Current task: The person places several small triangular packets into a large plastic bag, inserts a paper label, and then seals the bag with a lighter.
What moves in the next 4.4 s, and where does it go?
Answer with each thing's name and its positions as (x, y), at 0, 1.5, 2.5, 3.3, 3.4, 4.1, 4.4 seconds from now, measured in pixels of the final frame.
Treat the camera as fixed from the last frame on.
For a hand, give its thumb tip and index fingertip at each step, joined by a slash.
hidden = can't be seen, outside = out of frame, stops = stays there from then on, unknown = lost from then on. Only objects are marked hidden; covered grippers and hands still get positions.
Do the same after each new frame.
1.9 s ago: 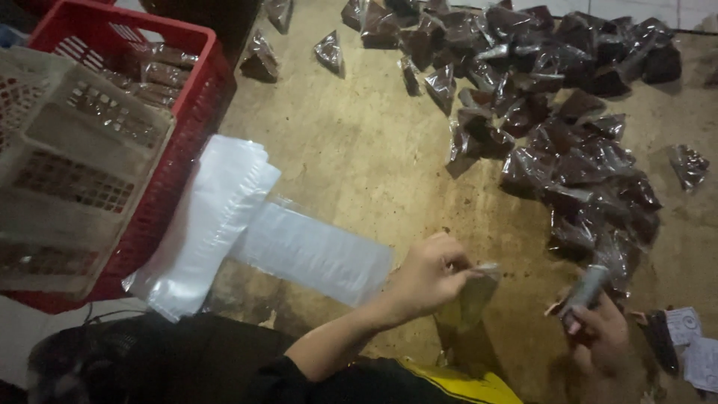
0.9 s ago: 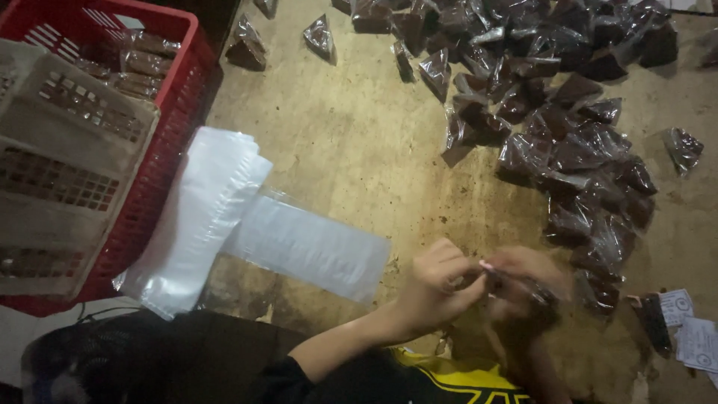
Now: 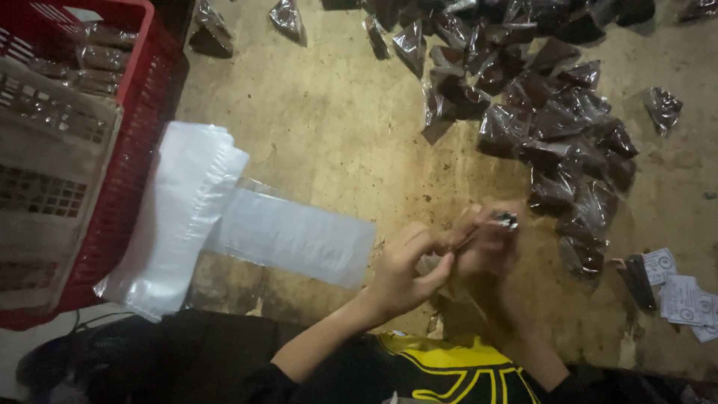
small stapler with pink tips: (488, 228) (507, 282) (507, 282) (507, 282) (507, 282) hidden hidden
left hand: (453, 253)/(447, 256) (354, 271)/(349, 253) (354, 275)/(348, 254) (355, 276)/(352, 254) (354, 262)/(350, 255) (224, 25)/(198, 7) (303, 23)/(291, 4)
right hand: (504, 217)/(494, 213) (670, 313)/outside (597, 142)/(615, 127) (482, 172)/(488, 142) (456, 178)/(465, 154) (382, 210)/(389, 177) (385, 212)/(391, 176)

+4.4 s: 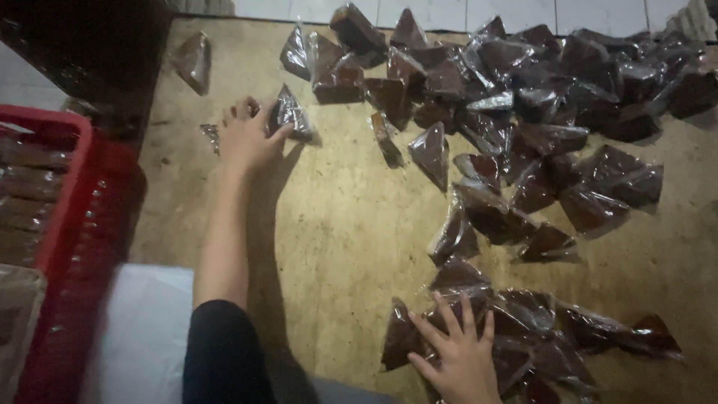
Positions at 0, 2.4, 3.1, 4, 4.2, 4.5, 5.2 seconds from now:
left hand: (292, 125)/(275, 99) (429, 174)/(431, 173) (535, 50)/(506, 35) (539, 80)/(563, 52) unknown
right hand: (406, 356)/(412, 311) (540, 358)/(507, 345) (645, 25)/(686, 19) outside outside (671, 131)/(663, 132) (687, 256)/(679, 241)

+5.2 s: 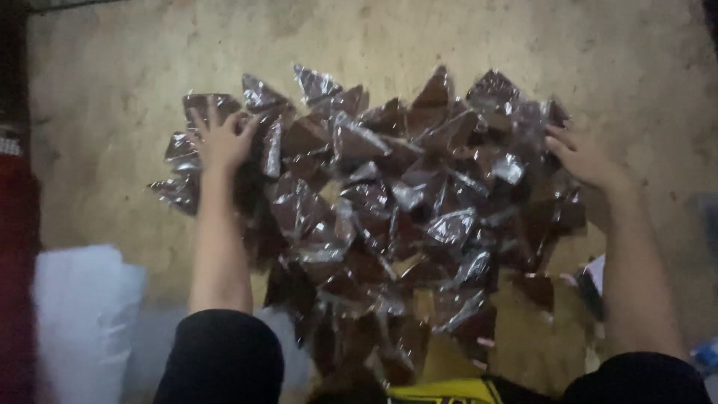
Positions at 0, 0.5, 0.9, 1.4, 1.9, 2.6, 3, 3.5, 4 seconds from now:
wrapped brown triangular packet: hidden hidden (213, 301) (213, 301) (213, 301) (227, 300) (279, 298) (304, 317) (386, 333)
wrapped brown triangular packet: hidden hidden hidden (414, 315) (414, 315) (413, 327) (423, 276) (393, 332) (387, 343)
left hand: (261, 116)/(244, 115) (247, 244)/(233, 203) (325, 346)/(308, 315) (323, 304)/(301, 270) (353, 300)/(323, 265) (238, 304)/(218, 269) (275, 300)/(282, 294) (320, 322)/(300, 299) (320, 356)/(307, 338)
right hand: (545, 138)/(543, 128) (328, 342)/(319, 321) (372, 263)/(365, 244) (446, 333)/(446, 312) (486, 256)/(480, 240) (432, 292)/(432, 265) (439, 255)/(443, 245) (416, 309)/(402, 284) (386, 343)/(389, 300)

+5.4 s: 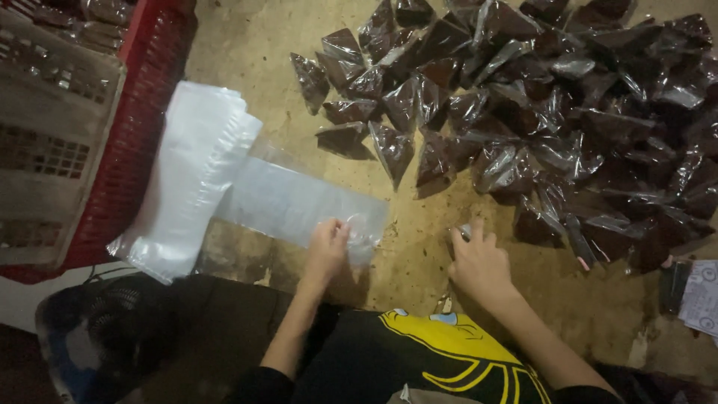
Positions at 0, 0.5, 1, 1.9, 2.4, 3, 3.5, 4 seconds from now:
clear plastic bag: (305, 206) (334, 210) (349, 207) (323, 201) (330, 211) (338, 206) (342, 204) (349, 204)
wrapped brown triangular packet: (462, 236) (450, 279) (431, 245) (407, 241) (395, 239) (404, 230) (400, 224) (401, 223)
wrapped brown triangular packet: (469, 233) (461, 280) (438, 250) (412, 249) (400, 249) hidden hidden hidden
wrapped brown triangular packet: (343, 140) (343, 140) (343, 140) (343, 140) (352, 137) (466, 233) (431, 268) (430, 236)
wrapped brown triangular packet: (435, 163) (435, 163) (435, 163) (435, 163) (452, 187) (481, 243) (438, 273) (438, 243)
left hand: (354, 230)/(342, 234) (400, 248)/(404, 247) (424, 260)/(438, 240) (399, 223)/(409, 198) (369, 138)/(354, 129) (436, 241)/(406, 189) (427, 254)/(430, 223) (431, 250)/(442, 223)
right hand: (459, 265)/(455, 234) (461, 300)/(446, 248) (433, 255)/(429, 239) (446, 178)/(456, 168) (435, 203)/(460, 177) (454, 257)/(488, 222) (427, 280)/(434, 257) (431, 247)/(441, 240)

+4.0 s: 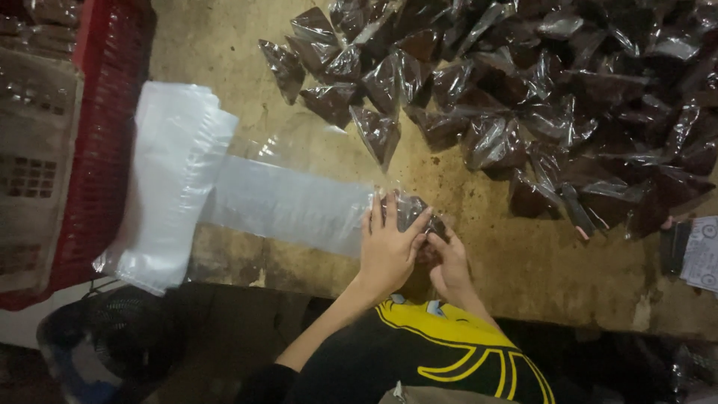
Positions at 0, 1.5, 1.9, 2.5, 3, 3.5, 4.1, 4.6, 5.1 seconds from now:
clear plastic bag: (337, 196) (349, 191) (349, 191) (346, 191) (348, 189) (348, 183) (336, 175) (327, 166) (324, 171)
wrapped brown triangular packet: (393, 211) (369, 196) (369, 196) (367, 189) (367, 185) (362, 180) (334, 173) (319, 157) (303, 148)
wrapped brown triangular packet: (422, 222) (387, 209) (387, 209) hidden hidden hidden hidden hidden hidden
wrapped brown triangular packet: (431, 229) (394, 219) (394, 219) hidden hidden hidden hidden hidden hidden
wrapped brown triangular packet: (330, 102) (329, 92) (321, 107) (479, 213) (416, 230) (402, 218) hidden hidden hidden
wrapped brown triangular packet: (440, 127) (437, 167) (485, 150) (487, 216) (423, 236) (410, 224) hidden hidden hidden
wrapped brown triangular packet: (377, 135) (377, 135) (377, 135) (377, 135) (377, 135) (377, 135) (377, 135) (364, 134) (485, 203)
left hand: (425, 237)/(433, 207) (354, 118)/(342, 88) (330, 106)/(318, 89) (430, 234)/(396, 188) (410, 227)/(415, 204) (411, 232)/(404, 195) (399, 235)/(397, 195) (346, 220)/(361, 191) (347, 125)/(350, 87)
right hand: (424, 233)/(433, 224) (426, 181)/(432, 162) (472, 154)/(502, 131) (472, 233)/(473, 198) (404, 233)/(403, 221) (408, 223)/(417, 201) (393, 233)/(394, 191) (381, 163)/(353, 138) (494, 194)/(482, 188)

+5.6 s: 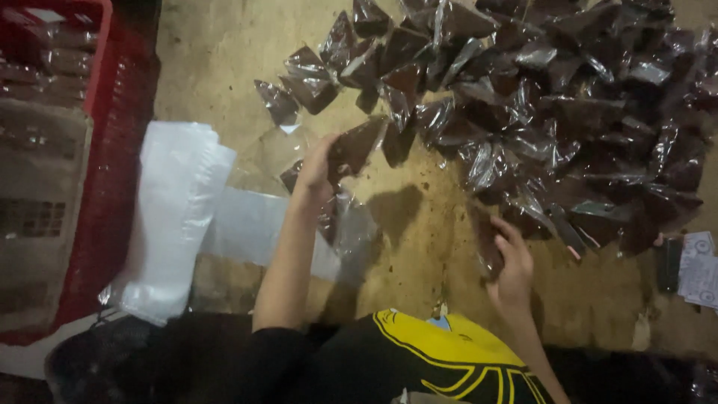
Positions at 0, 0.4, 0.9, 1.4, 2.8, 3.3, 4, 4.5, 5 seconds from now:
clear plastic bag: (323, 196) (323, 196) (315, 189) (330, 196) (367, 185) (371, 186) (367, 191) stops
wrapped brown triangular packet: (294, 177) (294, 177) (300, 178) (312, 192) (331, 153) (321, 141) stops
wrapped brown triangular packet: (486, 239) (455, 219) (398, 276) (393, 235) hidden hidden hidden hidden hidden
wrapped brown triangular packet: (357, 148) (436, 221) (404, 278) (396, 234) hidden hidden hidden hidden hidden
wrapped brown triangular packet: (277, 103) (277, 103) (277, 103) (277, 103) (277, 103) (277, 103) (271, 99) (340, 129) (427, 196)
wrapped brown triangular packet: hidden (388, 139) (388, 139) (388, 139) (388, 139) (388, 139) (379, 128) (478, 185) (509, 231)
left hand: (343, 132)/(352, 133) (425, 256)/(430, 221) (357, 233)/(350, 204) (386, 241)/(384, 215) (400, 195)/(393, 159) (394, 188)/(372, 140) (282, 116)/(251, 88) (320, 131)/(339, 132) (416, 201)/(412, 181)
right hand: (498, 238)/(497, 221) (428, 243)/(465, 201) (411, 292)/(409, 255) (388, 243)/(409, 229) (397, 222)/(399, 218) (468, 229)/(470, 220) (377, 155)/(374, 132) (493, 191)/(495, 168) (498, 246)/(510, 216)

